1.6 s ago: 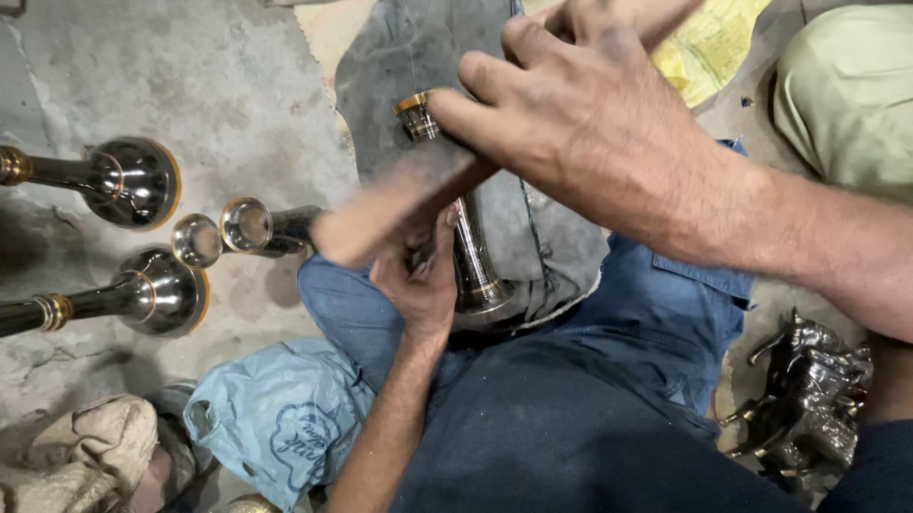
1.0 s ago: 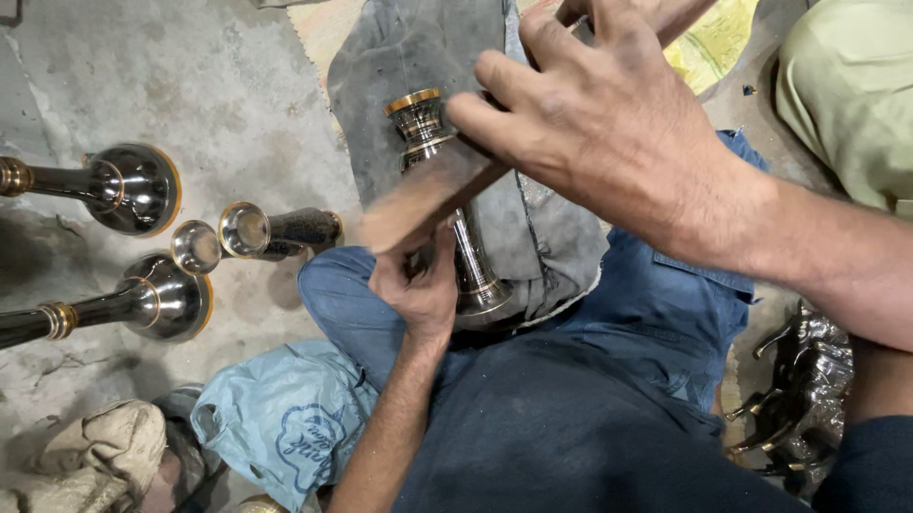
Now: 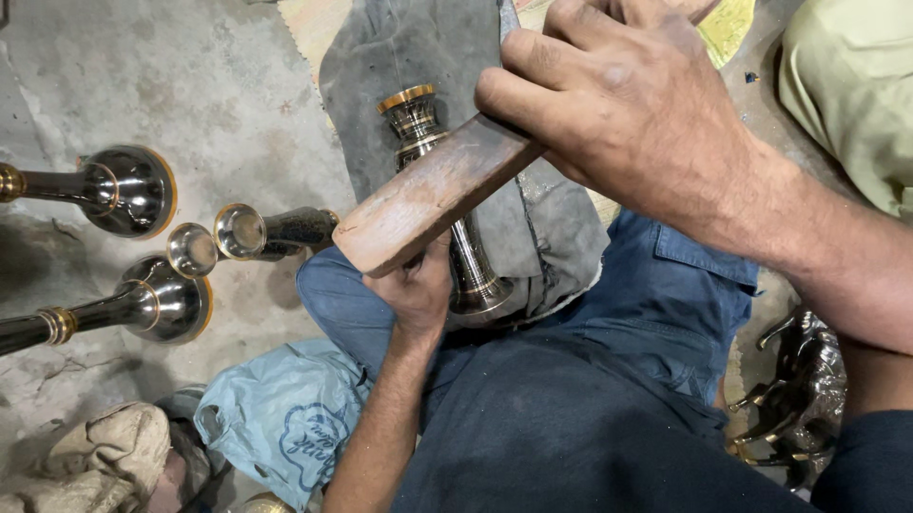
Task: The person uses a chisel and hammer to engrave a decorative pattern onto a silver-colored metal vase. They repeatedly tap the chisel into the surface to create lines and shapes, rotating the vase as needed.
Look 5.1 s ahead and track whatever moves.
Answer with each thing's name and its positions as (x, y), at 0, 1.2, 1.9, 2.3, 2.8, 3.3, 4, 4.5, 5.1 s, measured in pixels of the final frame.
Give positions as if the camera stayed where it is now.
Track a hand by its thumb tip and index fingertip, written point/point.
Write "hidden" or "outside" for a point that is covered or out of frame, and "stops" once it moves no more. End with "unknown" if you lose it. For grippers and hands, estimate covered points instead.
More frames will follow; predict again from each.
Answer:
wooden block mallet: (482, 154) (570, 129) (616, 185) (621, 185) (603, 206) (612, 209) (501, 312) (449, 82) (555, 111)
thin metal chisel: (414, 261) (478, 167) (518, 188) (511, 183) (518, 198) (500, 179) (418, 183) (417, 186) (436, 191)
left hand: (444, 220)/(414, 207) (492, 188)/(481, 146) (513, 211)/(523, 177) (500, 206)/(516, 169) (505, 215)/(524, 184) (496, 208)/(520, 173) (437, 192)/(410, 167) (436, 192)/(411, 180) (469, 188)/(454, 152)
right hand: (510, 116)/(516, 95) (584, 156)/(604, 123) (583, 204)/(609, 190) (589, 193)/(618, 197) (601, 202)/(615, 188) (599, 209)/(615, 183) (532, 281)/(499, 266) (495, 62)/(475, 25) (602, 118)/(597, 82)

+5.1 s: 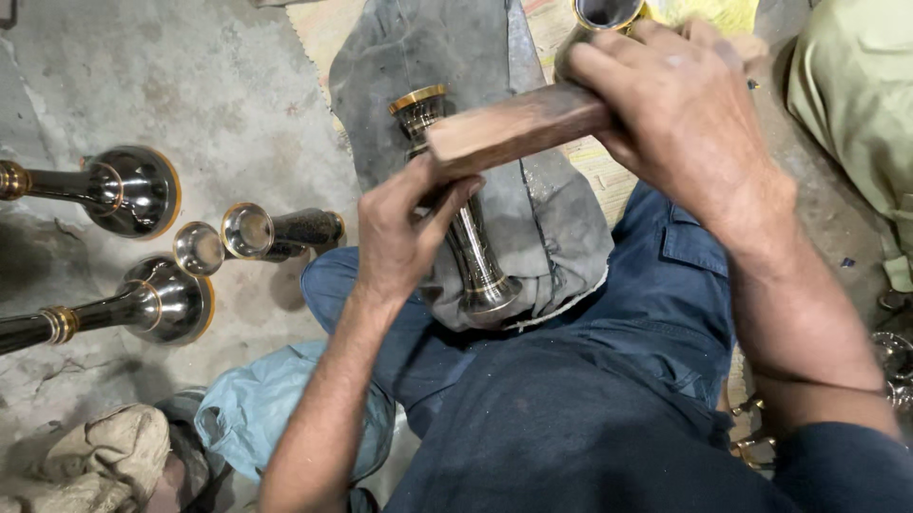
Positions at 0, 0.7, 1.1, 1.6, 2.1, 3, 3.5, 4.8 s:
wooden block mallet: (559, 114) (632, 162) (630, 202) (601, 223) (631, 176) (600, 203) (605, 163) (565, 84)
thin metal chisel: (439, 192) (506, 186) (516, 212) (523, 234) (491, 175) (511, 207) (483, 188) (466, 161)
left hand: (472, 190)/(458, 154) (501, 207)/(516, 167) (503, 229)/(528, 199) (451, 250)/(523, 210) (486, 201)/(495, 154) (492, 221)/(517, 189) (476, 213)/(484, 175) (476, 183)/(453, 140)
right hand: (606, 121)/(602, 86) (599, 164)/(624, 157) (608, 167)/(636, 165) (589, 174)/(610, 180) (606, 156)/(627, 160) (596, 172)/(613, 172) (610, 165)/(623, 143) (586, 114)/(589, 59)

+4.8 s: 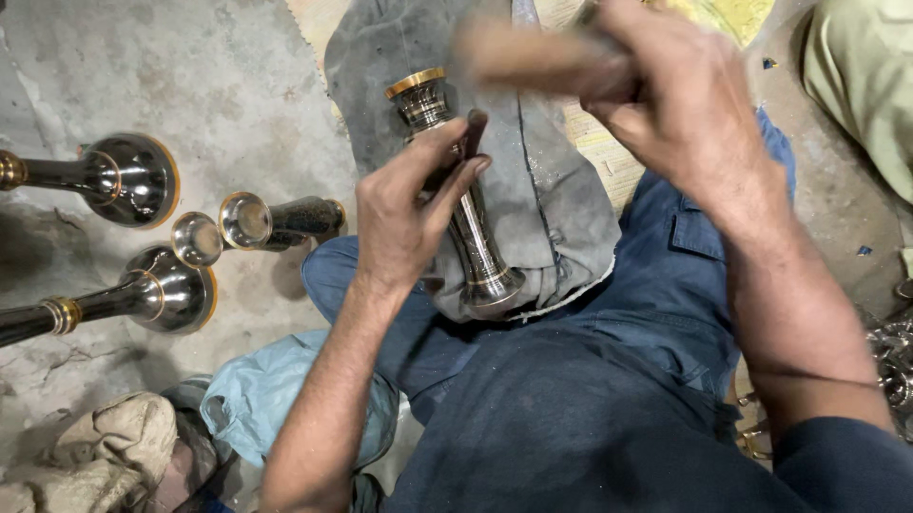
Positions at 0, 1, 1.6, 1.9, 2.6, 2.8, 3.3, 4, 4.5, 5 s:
wooden block mallet: (571, 66) (606, 164) (624, 178) (614, 169) (623, 81) (559, 79) (485, 79) (568, 86) (631, 103) (594, 153)
thin metal chisel: (468, 147) (512, 161) (521, 180) (519, 174) (473, 161) (425, 142) (427, 169) (471, 141) (504, 135) (516, 158)
left hand: (478, 169)/(454, 126) (511, 189)/(530, 147) (507, 198)/(532, 166) (505, 192)/(527, 157) (468, 186)/(468, 143) (439, 158)/(422, 122) (452, 168)/(421, 158) (484, 157)/(470, 112) (504, 166)/(507, 119) (506, 183)/(525, 140)
right hand: (593, 97)/(597, 39) (612, 172)/(630, 159) (610, 173)/(620, 169) (621, 168)/(636, 152) (594, 126)/(639, 80) (583, 104)/(598, 54) (557, 56)/(546, 14) (606, 105)/(623, 71) (602, 133)/(633, 110) (604, 178)/(620, 155)

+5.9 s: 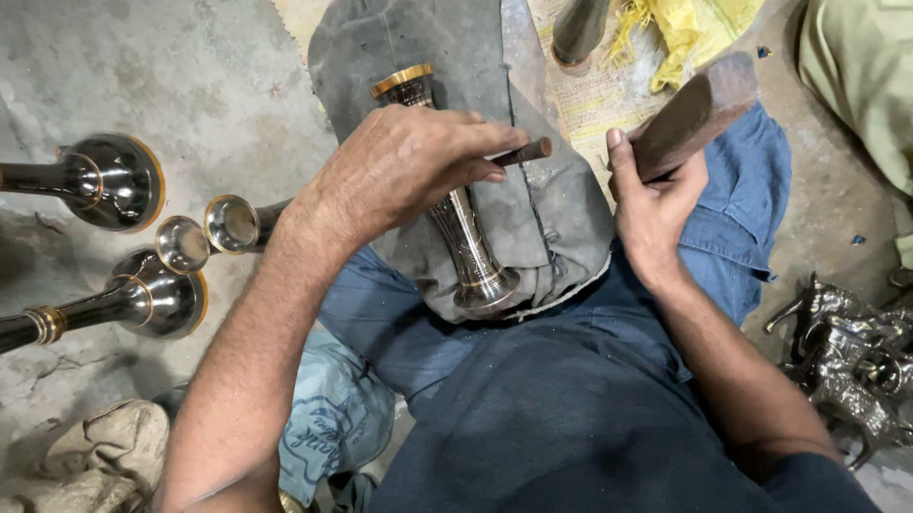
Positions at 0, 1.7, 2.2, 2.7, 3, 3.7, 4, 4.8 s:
wooden block mallet: (685, 124) (453, 47) (529, 48) (610, 58) (588, 118) (611, 134) (645, 98) (504, 47)
thin metal chisel: (514, 155) (411, 150) (432, 137) (485, 112) (496, 129) (513, 143) (497, 131) (389, 132)
left hand: (501, 179)/(519, 136) (435, 149)/(398, 137) (454, 140)/(428, 106) (490, 142)/(485, 93) (497, 153)/(499, 102) (496, 165)/(515, 125) (489, 160)/(499, 113) (406, 141)/(376, 113)
right hand: (619, 139)/(638, 144) (545, 33)/outside (599, 46)/(600, 1) (602, 112)/(616, 70) (604, 140)/(624, 121) (626, 131)/(644, 124) (613, 121)/(643, 96) (572, 45)/(582, 2)

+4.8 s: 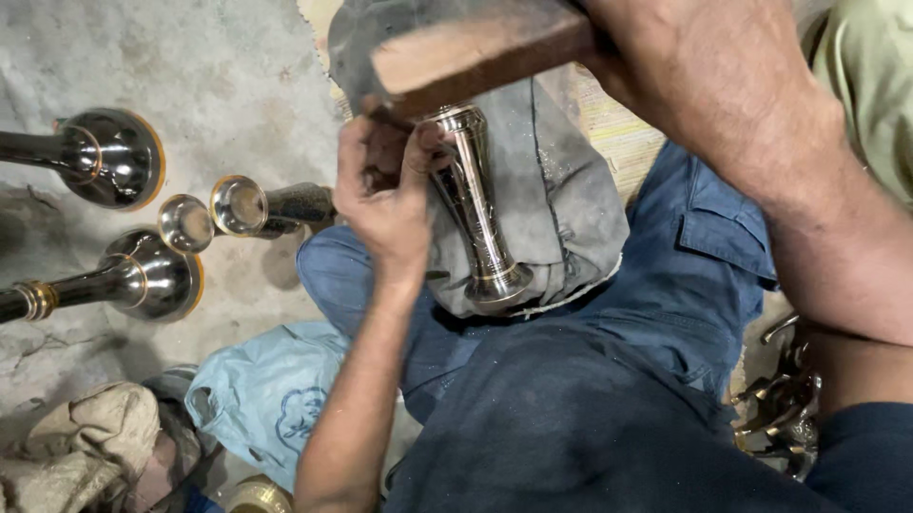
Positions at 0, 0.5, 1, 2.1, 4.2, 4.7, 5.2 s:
wooden block mallet: (521, 46) (518, 37) (515, 27) (657, 66) hidden hidden hidden
thin metal chisel: (399, 124) (419, 143) (441, 107) (513, 115) (408, 130) (406, 125) (456, 101)
left hand: (416, 133)/(388, 104) (441, 146)/(405, 140) (460, 129)/(431, 95) (504, 144)/(508, 99) (432, 136)/(403, 123) (436, 133)/(413, 124) (470, 123)/(448, 86)

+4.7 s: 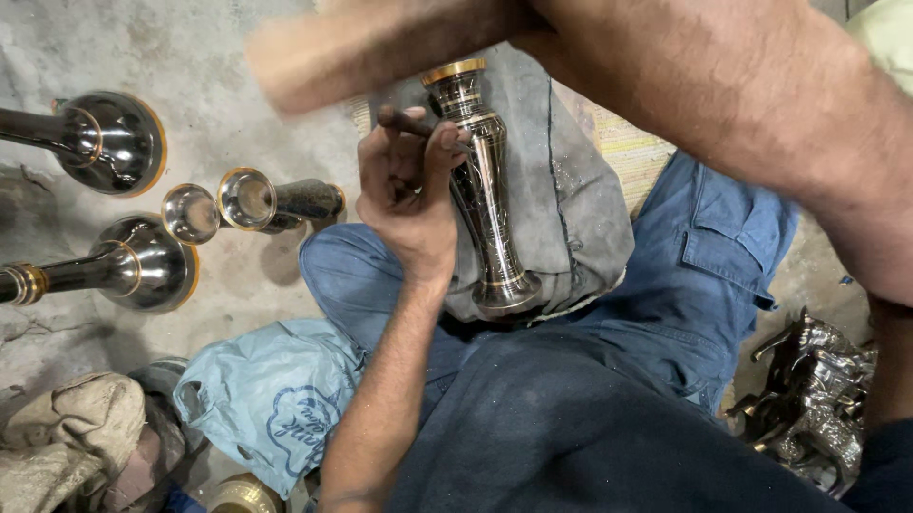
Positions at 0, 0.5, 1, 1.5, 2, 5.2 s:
wooden block mallet: hidden hidden (644, 43) (641, 50) (618, 84) (519, 48)
thin metal chisel: (415, 128) (466, 108) (502, 105) (502, 113) (498, 124) (454, 133)
left hand: (445, 138)/(421, 128) (478, 131)/(460, 92) (501, 139)/(493, 85) (498, 144)/(506, 90) (497, 148)/(499, 102) (460, 144)/(465, 121)

